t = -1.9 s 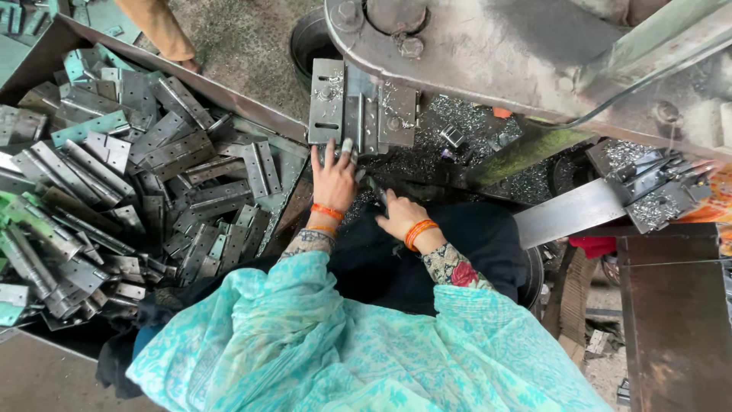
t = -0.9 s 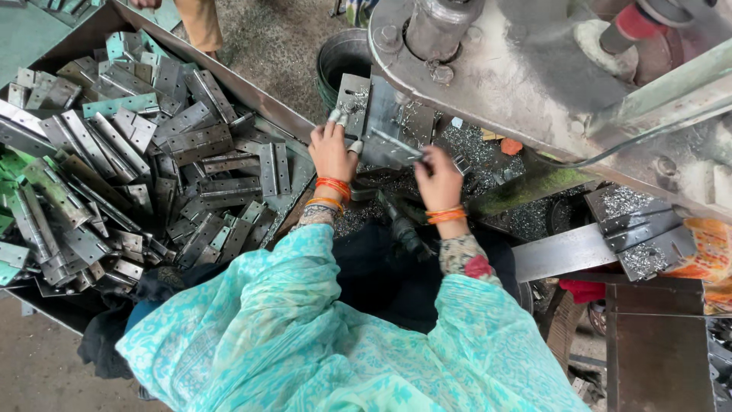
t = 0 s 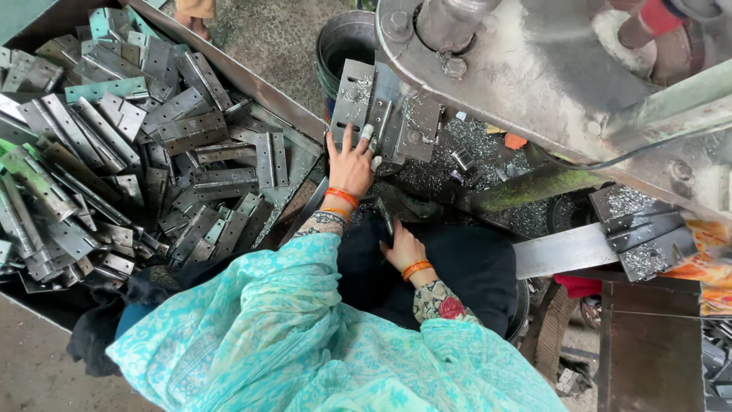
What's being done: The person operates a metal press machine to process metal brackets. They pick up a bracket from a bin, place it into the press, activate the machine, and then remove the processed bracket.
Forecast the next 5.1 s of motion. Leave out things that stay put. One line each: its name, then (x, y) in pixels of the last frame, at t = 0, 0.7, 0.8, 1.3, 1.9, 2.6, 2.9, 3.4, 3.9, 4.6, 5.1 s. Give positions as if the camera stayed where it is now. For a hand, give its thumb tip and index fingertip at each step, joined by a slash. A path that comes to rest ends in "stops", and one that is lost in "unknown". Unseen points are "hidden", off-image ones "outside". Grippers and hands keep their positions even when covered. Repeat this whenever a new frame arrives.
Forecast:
dark metal crank lever: (384, 215) (383, 219) (382, 224) (381, 220) (383, 223) (378, 220) (383, 197) (380, 193) (379, 193) (378, 194) (385, 201)
steel hinge bracket: (383, 124) (382, 113) (381, 115) (384, 102) (385, 102) (375, 91) (385, 91) stops
steel hinge bracket: (271, 159) (271, 159) (271, 159) (271, 159) (271, 159) (271, 159) (271, 159) (273, 156) (281, 160) (339, 126) (374, 138)
left hand: (372, 160)/(367, 151) (373, 143)/(369, 139) (376, 144)/(371, 138) (382, 133)/(377, 129) (378, 141)/(375, 132) (374, 133)/(372, 123) (316, 148)/(306, 137) (277, 177)/(261, 164) (273, 167)/(253, 156) (319, 143)/(301, 116) (364, 179)/(362, 167)
right hand: (381, 244)/(396, 216) (378, 243)/(394, 214) (375, 250)/(393, 222) (378, 243)/(392, 215) (375, 248)/(390, 220) (376, 251)/(390, 223) (386, 231)/(400, 205) (386, 229)/(400, 200) (384, 230)/(397, 203) stops

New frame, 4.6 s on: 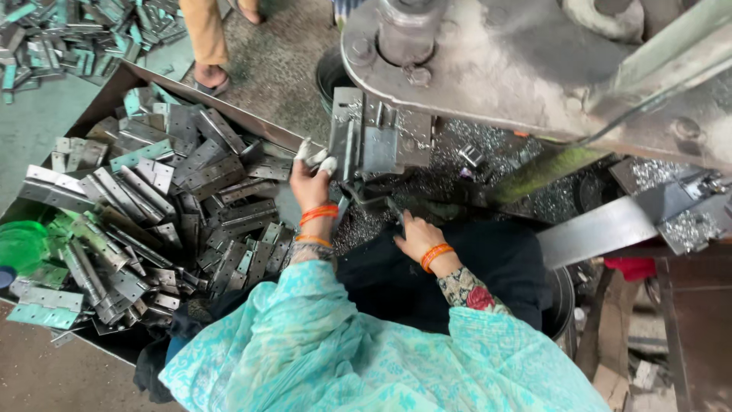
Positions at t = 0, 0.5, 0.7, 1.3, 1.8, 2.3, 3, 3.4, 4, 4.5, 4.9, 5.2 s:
dark metal crank lever: (391, 204) (398, 210) (397, 213) (404, 223) (394, 222) (398, 224) (394, 232) (398, 224) (388, 218) (390, 215) (390, 215) (394, 224)
steel hinge bracket: (347, 149) (380, 153) (381, 144) (382, 124) (377, 116) (380, 116) (383, 108) (378, 121) (368, 171) (395, 150) (370, 146) (376, 145)
left hand: (329, 167)/(310, 145) (375, 192)/(372, 181) (377, 182)/(374, 176) (381, 160)/(374, 156) (381, 155)/(374, 152) (384, 148)/(379, 146) (385, 137)/(379, 131) (383, 155)/(374, 147) (366, 194)/(365, 184) (364, 153)/(352, 141) (373, 188)/(366, 170) (374, 179)/(371, 171)
right hand: (397, 240)/(408, 212) (398, 241)/(410, 210) (399, 240)/(411, 212) (403, 241)/(413, 224) (397, 250)/(407, 226) (400, 252)/(409, 221) (396, 259)/(407, 231) (399, 249)/(411, 221) (396, 242)/(400, 222) (421, 165)/(430, 153) (383, 199)/(381, 171) (398, 256)/(411, 227)

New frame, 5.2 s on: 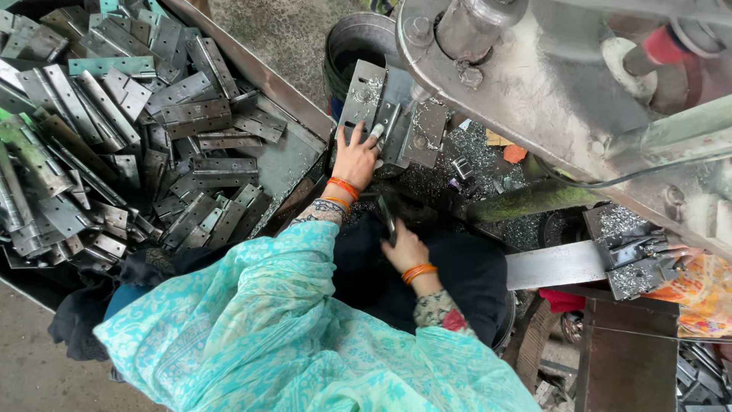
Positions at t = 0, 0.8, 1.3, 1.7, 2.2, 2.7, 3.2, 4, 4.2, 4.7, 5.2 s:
dark metal crank lever: (384, 211) (387, 211) (388, 210) (381, 217) (384, 214) (386, 212) (386, 212) (384, 190) (383, 193) (387, 195) (387, 198)
steel hinge bracket: (390, 126) (390, 110) (395, 101) (390, 94) (395, 89) stops
left hand: (377, 160)/(375, 151) (376, 141)/(378, 132) (384, 136)/(384, 126) (388, 136)/(385, 123) (394, 126)/(387, 120) (387, 126)/(383, 114) (390, 123)/(384, 115) (252, 182)/(251, 177) (250, 194)/(253, 187) (257, 193)/(261, 189) (249, 202)/(263, 194)
right hand: (381, 243)/(399, 217) (381, 235)/(397, 214) (382, 233)/(397, 207) (375, 244)/(392, 217) (379, 237)/(393, 214) (382, 237)/(397, 211) (380, 239)/(394, 212) (387, 225)/(400, 204) (386, 228)/(399, 202) (391, 233)/(403, 204) (391, 235)/(405, 210)

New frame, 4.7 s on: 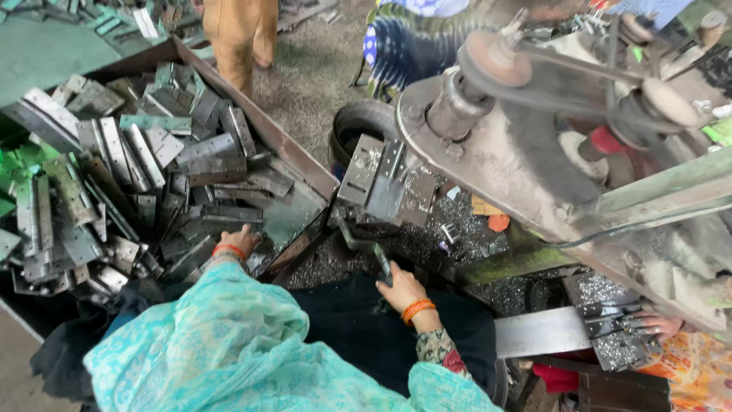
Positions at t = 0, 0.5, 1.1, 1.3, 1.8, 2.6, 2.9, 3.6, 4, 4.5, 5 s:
dark metal crank lever: (377, 248) (377, 251) (378, 251) (377, 252) (375, 253) (380, 254) (379, 256) (371, 264) (376, 256) (377, 255) (373, 261)
steel hinge bracket: hidden hidden hidden hidden (317, 200) (383, 191) (382, 192) (385, 178) (387, 169) (390, 158) (391, 160)
left hand: (257, 241)/(262, 239) (248, 249)/(263, 243) (247, 213)/(265, 202) (254, 212)/(267, 201) (303, 201)/(317, 189) (362, 217)/(376, 205) (368, 212)/(370, 207) (373, 202)/(373, 193) (377, 195)/(377, 190) (380, 190)/(379, 183) (378, 187)/(376, 181)
right hand: (379, 284)/(392, 259) (379, 286)/(393, 265) (380, 285)/(395, 261) (379, 286)/(393, 263) (373, 285)/(389, 262) (373, 282)/(388, 265) (373, 284)/(389, 263) (366, 294)/(383, 270) (372, 278)/(383, 263) (374, 281)/(388, 265) (370, 287)/(384, 267)

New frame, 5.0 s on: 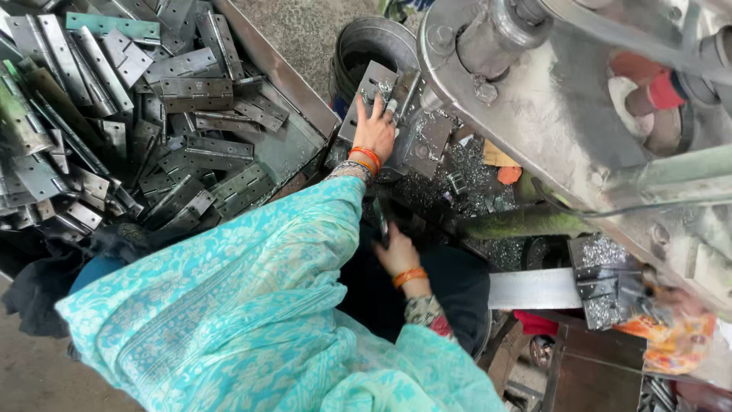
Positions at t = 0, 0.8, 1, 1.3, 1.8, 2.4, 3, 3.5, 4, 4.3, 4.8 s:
dark metal crank lever: (380, 216) (383, 208) (384, 208) (384, 208) (384, 208) (383, 216) (384, 214) (378, 218) (377, 222) (376, 194) (370, 191)
steel hinge bracket: (406, 98) (374, 150) (392, 157) (411, 139) (391, 141) (393, 132) (399, 115) (399, 106) (410, 97) (403, 93) (403, 93)
left hand: (389, 130)/(387, 122) (361, 164)/(359, 158) (365, 152)/(367, 148) (388, 136)/(382, 112) (380, 177)/(374, 162) (378, 159)/(376, 152) (382, 144)/(383, 137) (390, 144)/(384, 137) (394, 134)/(391, 125) (325, 144)/(324, 128) (249, 177)/(247, 166)
right hand: (374, 241)/(389, 220) (393, 207)/(404, 192) (422, 172)/(432, 156) (437, 163)/(447, 150) (386, 192)/(392, 164) (375, 240)/(394, 211) (378, 233)/(395, 208) (370, 245)/(390, 217) (366, 250)/(385, 225) (378, 225)/(390, 209) (376, 223)/(391, 201)

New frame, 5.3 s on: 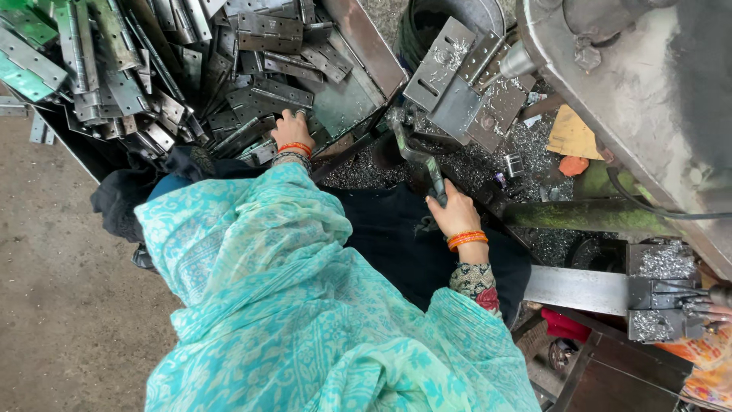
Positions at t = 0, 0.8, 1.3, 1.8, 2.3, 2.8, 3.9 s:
dark metal crank lever: (432, 165) (434, 168) (436, 184) (437, 179) (440, 180) (436, 184) (436, 176)
steel hinge bracket: (292, 132) (337, 94) (464, 112) (459, 122) (481, 105) (455, 139) (466, 117)
left hand: (307, 138)/(303, 117) (335, 97)/(321, 68) (446, 142)/(457, 124) (443, 147)/(446, 125) (471, 135)/(456, 115) (442, 148)/(461, 132) (446, 117)/(448, 108)

